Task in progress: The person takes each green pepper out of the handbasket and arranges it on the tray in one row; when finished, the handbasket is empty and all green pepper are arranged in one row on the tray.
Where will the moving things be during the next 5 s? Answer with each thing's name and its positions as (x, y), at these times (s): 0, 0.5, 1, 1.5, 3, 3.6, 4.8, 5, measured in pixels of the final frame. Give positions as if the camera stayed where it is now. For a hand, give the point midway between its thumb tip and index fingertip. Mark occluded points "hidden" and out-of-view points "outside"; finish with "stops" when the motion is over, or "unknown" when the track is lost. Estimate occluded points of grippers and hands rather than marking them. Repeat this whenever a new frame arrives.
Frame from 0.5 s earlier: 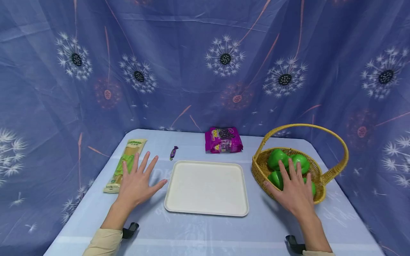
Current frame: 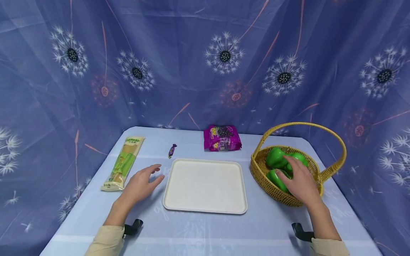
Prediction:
left hand: (161, 171) (164, 175) (166, 178) stops
right hand: (282, 164) (288, 147) (284, 143) (281, 144) (273, 154) (271, 152) (270, 156) (270, 155)

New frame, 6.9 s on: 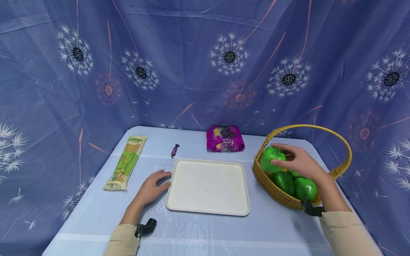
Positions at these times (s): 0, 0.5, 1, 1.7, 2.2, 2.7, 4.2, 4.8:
green bell pepper: (272, 159) (248, 158) (224, 155) (207, 156) (194, 157) (184, 158) stops
right hand: (274, 154) (247, 155) (221, 153) (203, 154) (191, 154) (182, 156) (191, 149) (214, 152)

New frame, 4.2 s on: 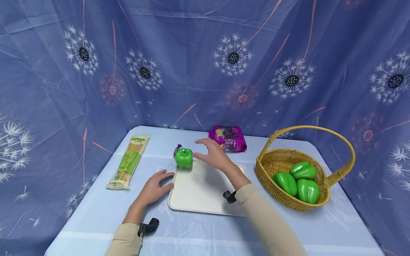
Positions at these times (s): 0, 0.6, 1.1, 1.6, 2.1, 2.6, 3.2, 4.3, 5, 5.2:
green bell pepper: (285, 183) (285, 183) (285, 183) (285, 183) (285, 183) (285, 183) (286, 183) (280, 174) (280, 167) (279, 163)
right hand: (194, 149) (216, 152) (239, 154) (258, 157) (274, 159) (277, 170) (276, 176) (276, 169) (277, 165) (277, 161)

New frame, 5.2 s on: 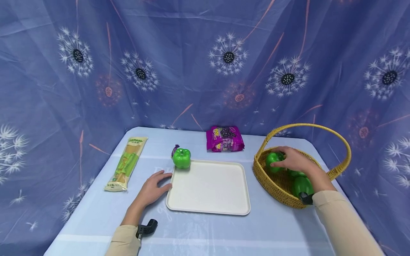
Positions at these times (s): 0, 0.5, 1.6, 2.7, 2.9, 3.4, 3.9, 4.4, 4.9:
green bell pepper: (275, 162) (275, 163) (276, 163) (278, 160) (278, 160) (274, 160) (263, 162) (247, 160) (233, 159)
right hand: (274, 159) (275, 157) (278, 160) (280, 154) (279, 155) (274, 155) (263, 158) (248, 158) (237, 157)

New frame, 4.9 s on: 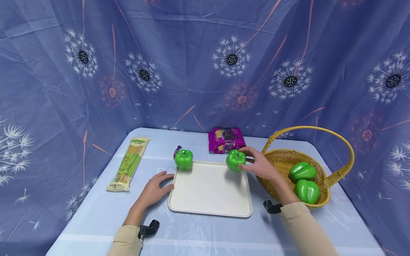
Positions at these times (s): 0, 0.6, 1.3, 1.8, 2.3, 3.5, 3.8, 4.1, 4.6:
green bell pepper: (236, 161) (221, 161) (207, 161) (201, 161) stops
right hand: (239, 159) (224, 159) (211, 159) (205, 159) (208, 157) (253, 152) (267, 153) (280, 153) (290, 158)

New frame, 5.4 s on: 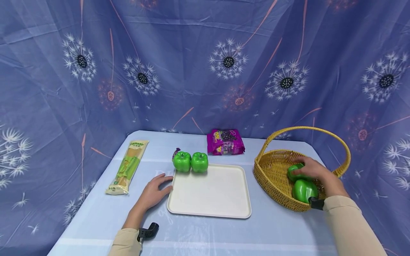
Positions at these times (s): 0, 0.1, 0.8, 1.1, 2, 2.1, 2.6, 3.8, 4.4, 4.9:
green bell pepper: (297, 172) (296, 172) (295, 172) (294, 170) (293, 168) (291, 168) (292, 167) (290, 163) (284, 161) (270, 163)
right hand: (293, 168) (295, 169) (299, 171) (297, 166) (288, 164) (288, 163) (290, 162) (291, 158) (285, 156) (272, 159)

